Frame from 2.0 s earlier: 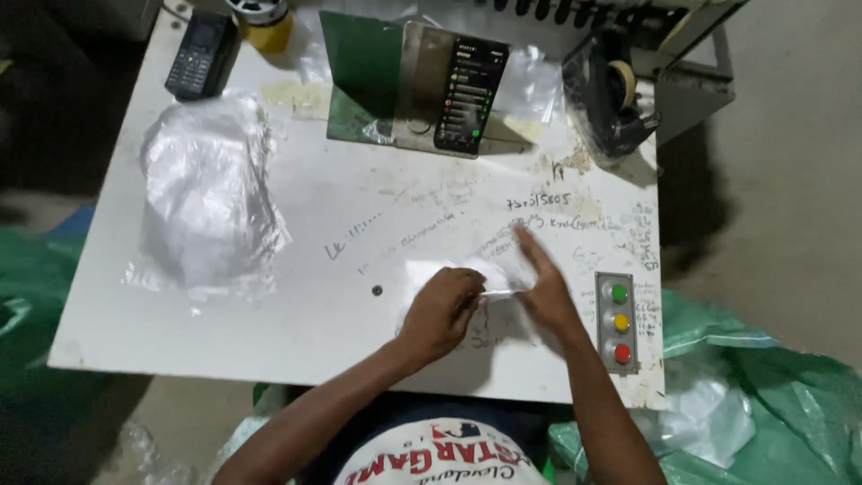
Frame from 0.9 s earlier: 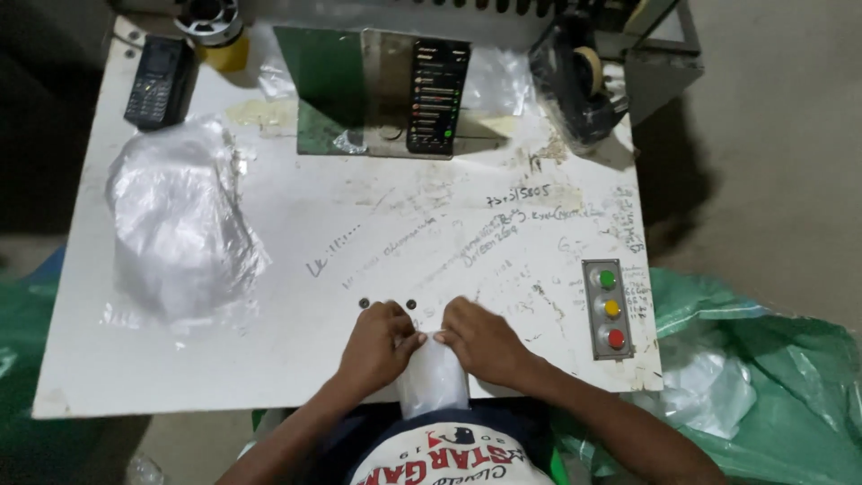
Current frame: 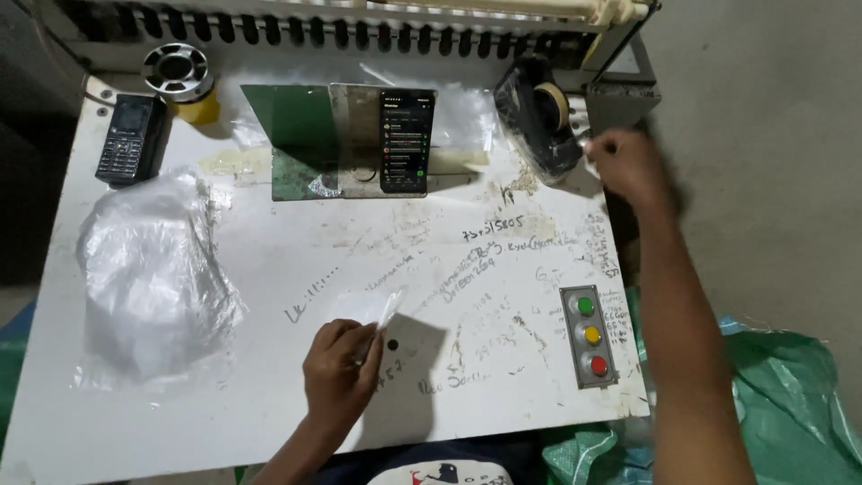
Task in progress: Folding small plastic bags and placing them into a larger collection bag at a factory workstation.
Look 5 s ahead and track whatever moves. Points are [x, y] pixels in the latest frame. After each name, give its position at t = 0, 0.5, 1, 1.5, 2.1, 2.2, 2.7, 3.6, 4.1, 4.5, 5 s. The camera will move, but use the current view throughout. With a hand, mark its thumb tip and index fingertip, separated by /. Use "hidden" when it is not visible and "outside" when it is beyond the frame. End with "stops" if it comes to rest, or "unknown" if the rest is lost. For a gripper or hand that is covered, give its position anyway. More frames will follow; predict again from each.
folded packet of clear plastic bags: [373, 321] [390, 310] [485, 351] hidden hidden hidden hidden hidden hidden hidden hidden
left hand: [380, 336]/[374, 328] [424, 332]/[424, 335] [435, 316]/[428, 306] [387, 282]/[384, 270] [342, 259]/[344, 256] [341, 259]/[345, 257] [344, 260]/[348, 258] [361, 269]/[357, 265] [264, 234]/[268, 233] [193, 112]/[238, 154] [221, 74]/[243, 104]
right hand: [583, 147]/[586, 158] [428, 316]/[439, 328] [494, 357]/[498, 334] [673, 368]/[701, 362] [477, 211]/[475, 209] [478, 211]/[476, 209] [481, 210]/[479, 208] [481, 211]/[478, 208] [527, 190]/[539, 183] [519, 183]/[530, 174] [520, 178]/[528, 171]

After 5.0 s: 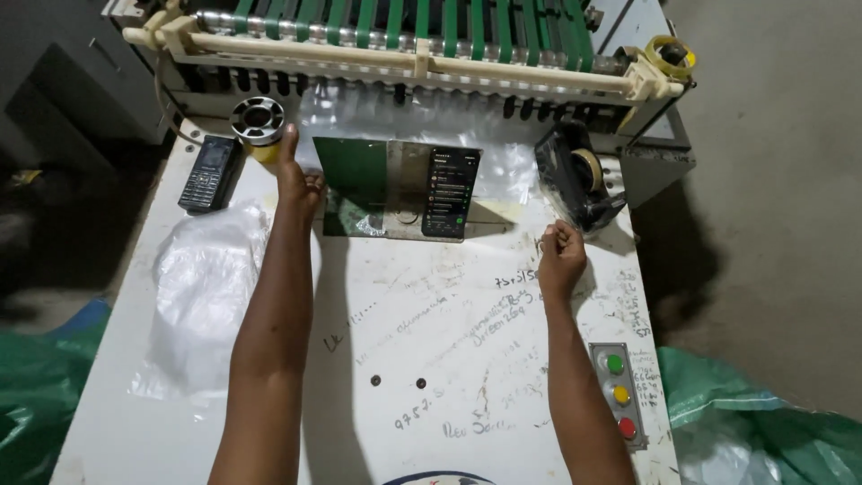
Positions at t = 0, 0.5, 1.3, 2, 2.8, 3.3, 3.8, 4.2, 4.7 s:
left hand: [291, 121]/[303, 145] [292, 150]/[301, 162] stops
right hand: [551, 230]/[558, 223] [551, 231]/[561, 223] [573, 230]/[603, 221] [565, 232]/[599, 222] [563, 240]/[600, 224] stops

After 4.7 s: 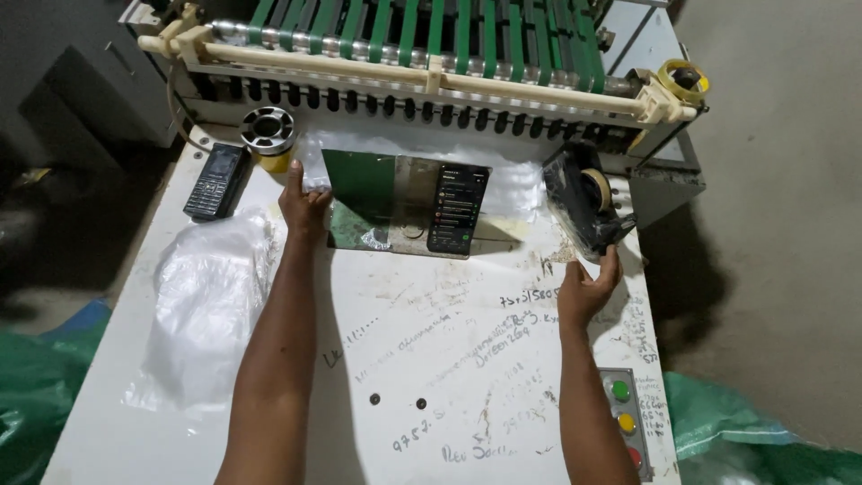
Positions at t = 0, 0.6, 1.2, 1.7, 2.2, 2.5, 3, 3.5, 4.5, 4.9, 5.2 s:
stack of small clear plastic bags: [314, 159] [314, 159] [346, 149] [291, 197] [446, 411] [480, 367] [433, 384] [438, 387] [540, 369] [468, 415] [469, 416]
stack of small clear plastic bags: [515, 189] [515, 189] [481, 168] [532, 277] [545, 310] stops
single clear plastic bag: hidden hidden hidden hidden hidden hidden hidden hidden [413, 383] [436, 383] [417, 379]
left hand: [298, 162]/[310, 176] [271, 138]/[301, 176] [339, 149]/[335, 163] [311, 223]/[289, 209] [424, 384]/[423, 388] [454, 383]/[446, 367] [422, 390]/[413, 361] [429, 396]/[412, 375] [386, 371]/[394, 378] [394, 380]/[417, 396] [399, 421]/[400, 417]
right hand: [572, 265]/[610, 247] [543, 210]/[563, 216] [480, 187]/[483, 180] [542, 337]/[529, 288] [448, 400]/[448, 387] [468, 375]/[473, 358] [449, 458]/[462, 380] [437, 410]/[444, 375] [541, 382]/[555, 376] [485, 435]/[472, 417] [478, 421]/[464, 397]

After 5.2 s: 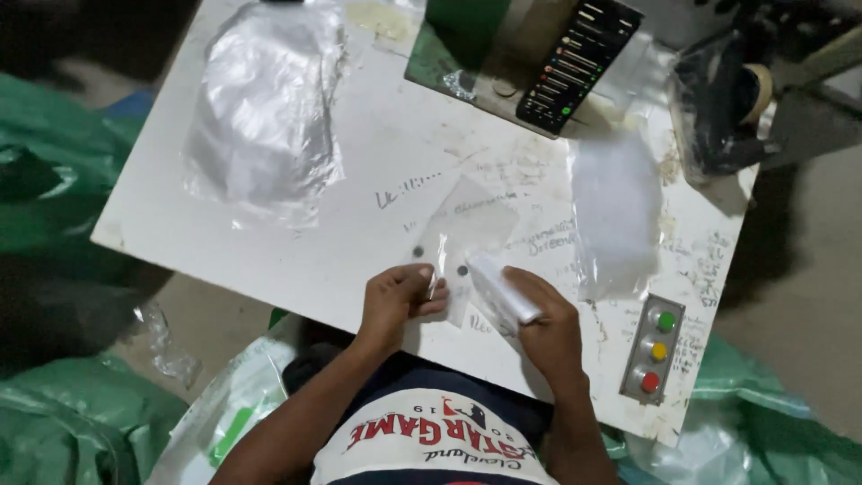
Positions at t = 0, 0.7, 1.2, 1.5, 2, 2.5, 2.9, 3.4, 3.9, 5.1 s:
stack of small clear plastic bags: [502, 292] [510, 284] [498, 228] [487, 248] [495, 230] [508, 273] [484, 240] [493, 262] [457, 245] [455, 251]
single clear plastic bag: [461, 242] [504, 255] [493, 204] [485, 184] [476, 184] [461, 184] [477, 200] [471, 206] [441, 205] [449, 247]
left hand: [434, 275]/[432, 274] [467, 259]/[489, 246] [505, 252]/[497, 238] [463, 224]/[464, 222] [480, 243]/[476, 224] [447, 206]/[454, 198] [457, 221]/[466, 206] [462, 227]/[488, 213] [423, 236]/[444, 202] [475, 283]/[481, 283]
right hand: [513, 298]/[507, 272] [504, 285]/[502, 268] [511, 245]/[518, 216] [501, 245]/[490, 218] [496, 237]/[509, 218] [527, 273]/[539, 252] [518, 268]/[506, 231] [489, 263]/[494, 226] [486, 253]/[449, 223] [474, 270]/[466, 243]

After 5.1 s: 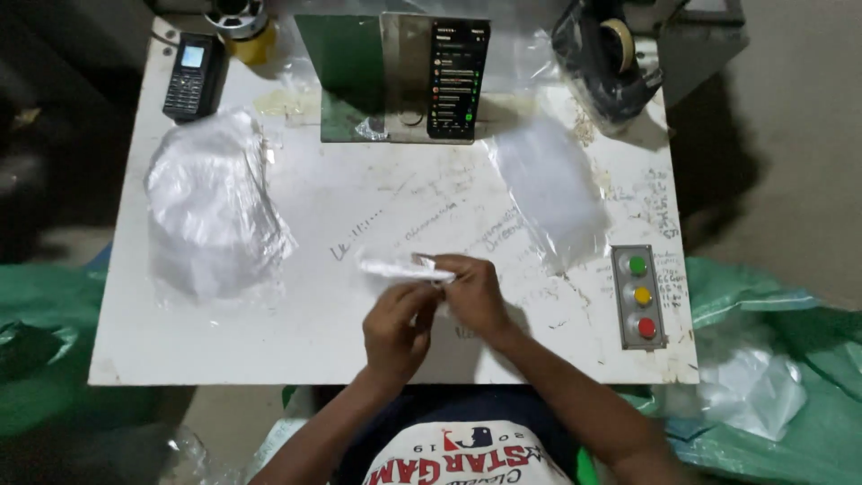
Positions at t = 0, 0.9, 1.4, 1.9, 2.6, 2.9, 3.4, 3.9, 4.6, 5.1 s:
stack of small clear plastic bags: [404, 271] [363, 254] [347, 209] [341, 214] stops
stack of small clear plastic bags: [548, 193] [548, 193] [548, 193] [529, 204] [460, 279] [453, 253] [435, 267] [476, 272] [515, 315] [640, 275]
single clear plastic bag: [397, 269] [363, 254] [347, 209] [341, 216] stops
single clear plastic bag: hidden hidden hidden hidden hidden hidden hidden hidden [226, 264] [497, 279]
left hand: [433, 293]/[436, 291] [382, 268]/[376, 238] [355, 211]/[331, 181] [455, 247]/[416, 211] [442, 285]/[447, 283] [426, 254]/[422, 239] [434, 266]/[428, 259] [216, 274]/[199, 279] [204, 271]/[204, 276] [473, 263]/[477, 273]
right hand: [433, 282]/[417, 260] [415, 222]/[409, 206] [545, 161]/[575, 128] [527, 198]/[552, 173] [477, 288]/[470, 279] [466, 303]/[488, 232] [439, 294]/[451, 263] [480, 277]/[490, 245] [520, 330]/[518, 300] [631, 279]/[653, 263]

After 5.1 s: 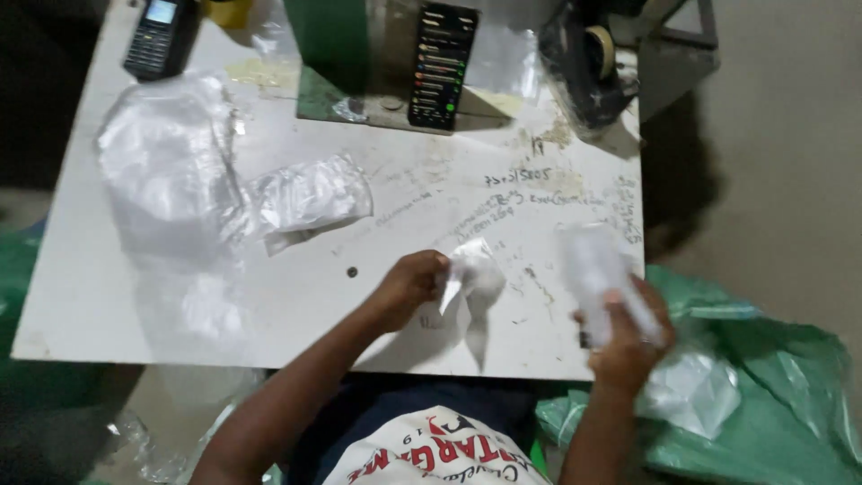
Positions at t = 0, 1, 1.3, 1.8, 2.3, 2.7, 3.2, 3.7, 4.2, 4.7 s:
stack of small clear plastic bags: [603, 280] [440, 320] [535, 284] [573, 277] [520, 286] [455, 292] [418, 288] [462, 291] [465, 236] [452, 232]
single clear plastic bag: [466, 276] [427, 288] [427, 297] [385, 289] [392, 266] [370, 293] [350, 306] [449, 261] [454, 212] [449, 227]
left hand: [444, 258]/[447, 269] [420, 293]/[414, 258] [409, 273]/[411, 259] [380, 258]/[362, 235] [402, 268]/[410, 269] [353, 267]/[332, 243] [340, 297]/[332, 288] [430, 267]/[443, 251] [471, 258]/[472, 253] [465, 303]/[469, 296]
right hand: [594, 284]/[616, 270] [468, 313]/[466, 290] [523, 297]/[520, 272] [547, 284]/[554, 264] [543, 282]/[535, 271] [472, 316]/[453, 287] [414, 306]/[405, 276] [484, 304]/[462, 282] [476, 253]/[480, 245] [470, 268]/[466, 266]

